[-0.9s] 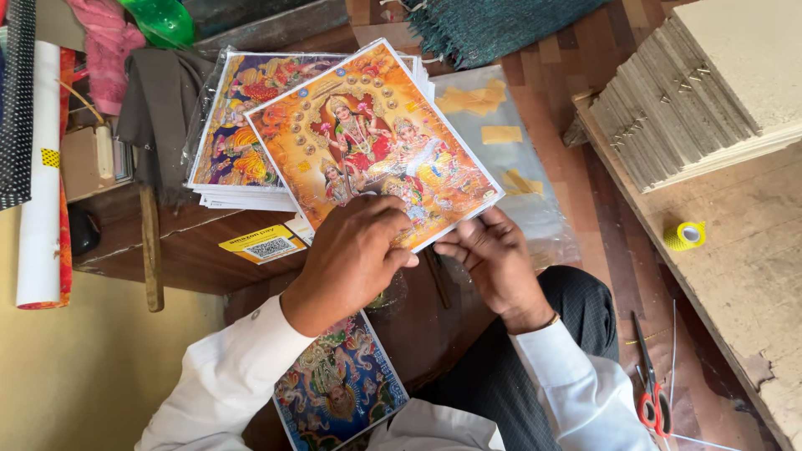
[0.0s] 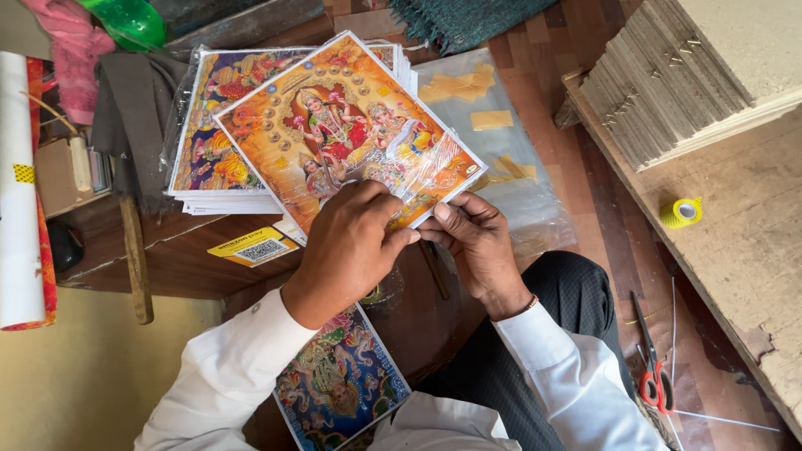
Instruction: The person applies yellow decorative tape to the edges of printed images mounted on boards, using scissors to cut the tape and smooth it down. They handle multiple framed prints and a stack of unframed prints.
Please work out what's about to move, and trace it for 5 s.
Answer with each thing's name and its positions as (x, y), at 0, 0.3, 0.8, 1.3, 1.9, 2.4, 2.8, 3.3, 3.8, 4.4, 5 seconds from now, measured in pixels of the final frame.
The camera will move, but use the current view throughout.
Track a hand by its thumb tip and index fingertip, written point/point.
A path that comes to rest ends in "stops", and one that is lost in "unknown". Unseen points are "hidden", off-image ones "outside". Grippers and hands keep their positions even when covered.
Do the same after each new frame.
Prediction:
orange deity prints (thin bunch): (350, 138) (349, 138) (347, 133) (344, 131) (344, 131) (368, 198) (394, 209) (474, 252) (521, 235) (647, 257) (714, 247)
orange deity prints: hidden hidden hidden hidden hidden (283, 144) (293, 151) (332, 184) (389, 165) (511, 125) (325, 365)
left hand: (413, 234)/(400, 209) (404, 221)/(395, 219) (400, 219)/(393, 215) (401, 220)/(394, 213) (398, 219)/(393, 215) (447, 297)/(439, 282) (488, 307)/(471, 297) (269, 227)/(278, 209) (339, 199)/(338, 181) (436, 110)/(432, 91) (341, 316)/(329, 310)
right hand: (443, 208)/(432, 196) (438, 213)/(426, 200) (430, 215)/(423, 199) (426, 212)/(424, 198) (420, 211)/(417, 201) (403, 235)/(395, 221) (524, 256)/(481, 237) (546, 292)/(543, 259) (652, 341)/(609, 310) (721, 309)/(717, 301) (781, 321)/(783, 314)

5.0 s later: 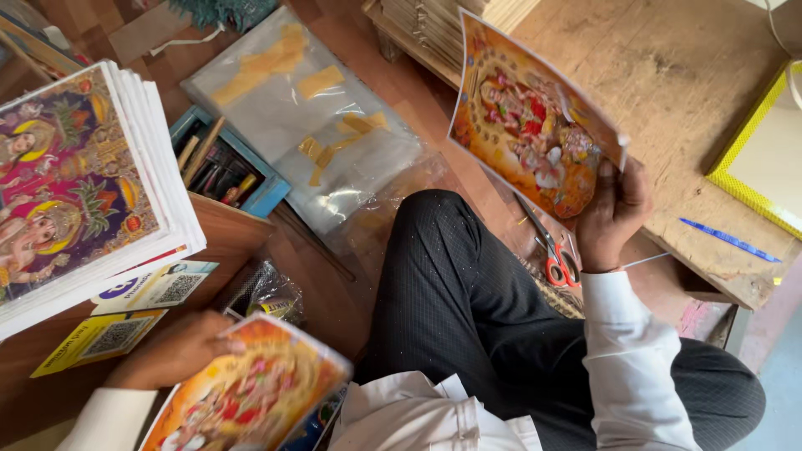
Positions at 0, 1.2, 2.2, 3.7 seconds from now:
orange deity prints (thin bunch): (535, 120) outside (742, 420) hidden
left hand: (241, 345)/(230, 344) (479, 270)/(484, 249) outside unknown
right hand: (608, 165)/(607, 157) outside outside outside

